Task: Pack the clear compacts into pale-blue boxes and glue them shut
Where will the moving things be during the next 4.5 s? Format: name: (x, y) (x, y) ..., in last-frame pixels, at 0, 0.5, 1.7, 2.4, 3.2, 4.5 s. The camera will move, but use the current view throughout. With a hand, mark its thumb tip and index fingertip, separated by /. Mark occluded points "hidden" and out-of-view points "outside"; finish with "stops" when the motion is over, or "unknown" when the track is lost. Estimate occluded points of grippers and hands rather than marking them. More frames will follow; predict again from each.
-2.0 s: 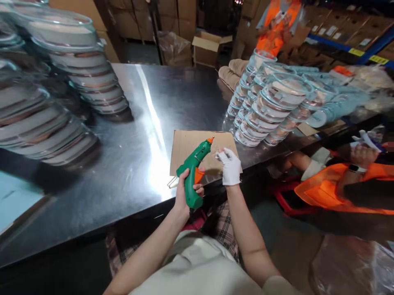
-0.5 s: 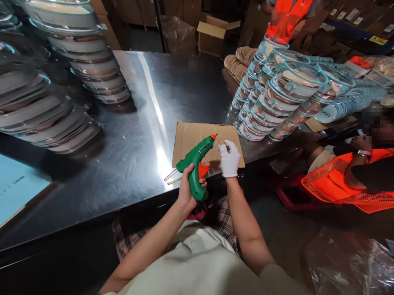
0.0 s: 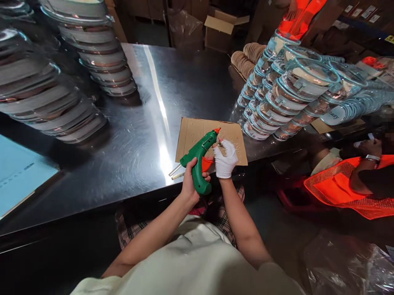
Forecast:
left hand: (199, 156)/(205, 156) (198, 157)/(203, 156) (203, 157)/(206, 157) (206, 160)/(206, 159) stops
right hand: (215, 145)/(217, 139) (218, 142)/(217, 142) (241, 132)/(238, 134) (219, 138)/(218, 141) unknown

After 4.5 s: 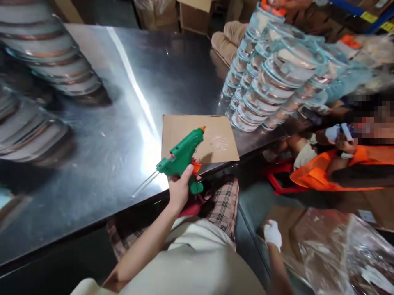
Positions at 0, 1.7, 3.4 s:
green hot glue gun: (183, 156) (176, 160) hidden
left hand: (195, 163)/(195, 160) (186, 167)/(188, 163) (214, 188)/(219, 171)

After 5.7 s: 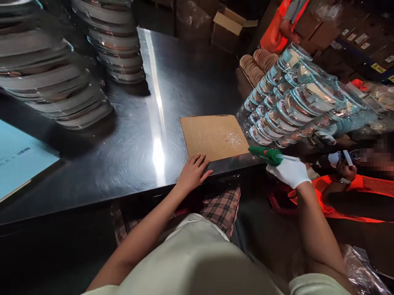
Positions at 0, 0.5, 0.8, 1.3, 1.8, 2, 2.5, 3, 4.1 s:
green hot glue gun: (268, 155) (274, 165) (266, 163) (282, 174) (266, 162) (266, 162) (256, 160) (247, 169) (266, 155)
brown cardboard sheet: (214, 137) (212, 142) (209, 142) (205, 147) (188, 137) (202, 140) (220, 150) (221, 152) (224, 153)
left hand: (211, 170)/(209, 161) (200, 162)/(195, 161) (227, 182)/(234, 173) (196, 185)/(207, 185) (224, 167)/(215, 154) (213, 178)/(215, 170) (218, 180)/(220, 170) (216, 183)/(219, 170) (214, 174)/(216, 169)
right hand: (265, 166)/(273, 164) (269, 173)/(264, 170) (258, 168)/(253, 166) (268, 180)/(265, 176) (256, 168)/(253, 164) (256, 170)/(254, 166) (249, 168)/(249, 163) (250, 175)/(250, 171) (259, 160)/(253, 161)

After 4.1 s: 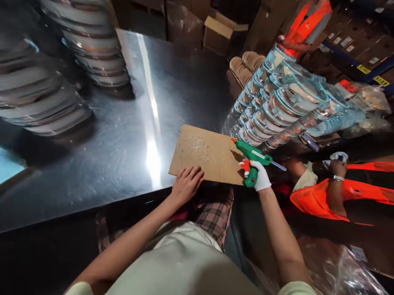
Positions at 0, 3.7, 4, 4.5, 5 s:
green hot glue gun: (252, 156) (238, 142) stops
pale-blue box: hidden outside outside (45, 216) (144, 222)
stack of flat pale-blue boxes: (9, 166) outside outside stops
left hand: (201, 178)/(203, 172) outside outside outside/(13, 233) (114, 226)/(134, 212)
right hand: (246, 161)/(242, 162) (50, 167)/(59, 166) (16, 160)/(50, 160) (99, 172)/(80, 151) (189, 197)/(186, 192)

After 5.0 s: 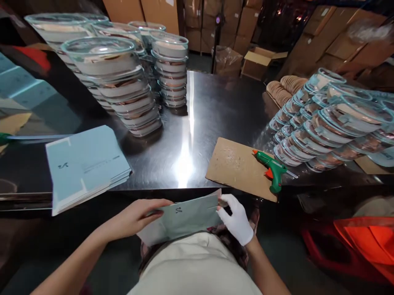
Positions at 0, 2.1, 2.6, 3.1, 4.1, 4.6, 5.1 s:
green hot glue gun: (272, 166) (272, 166) (272, 166) (272, 166) (271, 168) (280, 176) (229, 200)
pale-blue box: (182, 217) hidden (211, 210) (211, 202) (204, 200) (214, 197) (215, 198)
right hand: (219, 206)/(216, 201) (172, 87)/(178, 90) (246, 219)/(247, 185) (219, 212)/(222, 193) (272, 175)/(276, 180) (259, 184)/(260, 187) (223, 208)/(229, 212)

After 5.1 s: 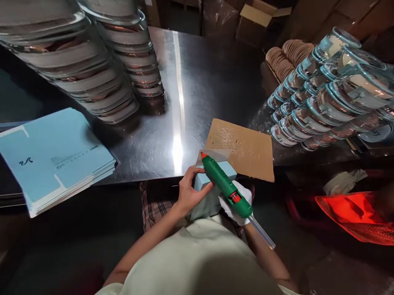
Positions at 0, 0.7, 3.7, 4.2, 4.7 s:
green hot glue gun: (225, 185) (265, 152) (266, 156) stops
pale-blue box: (211, 185) (208, 186) hidden hidden (205, 160)
clear compact with blue rim: (371, 84) (371, 84) outside (351, 86) (251, 114)
left hand: (211, 180)/(205, 173) (201, 181)/(194, 174) unknown
right hand: (220, 194)/(226, 197) (259, 156)/(257, 160) outside unknown

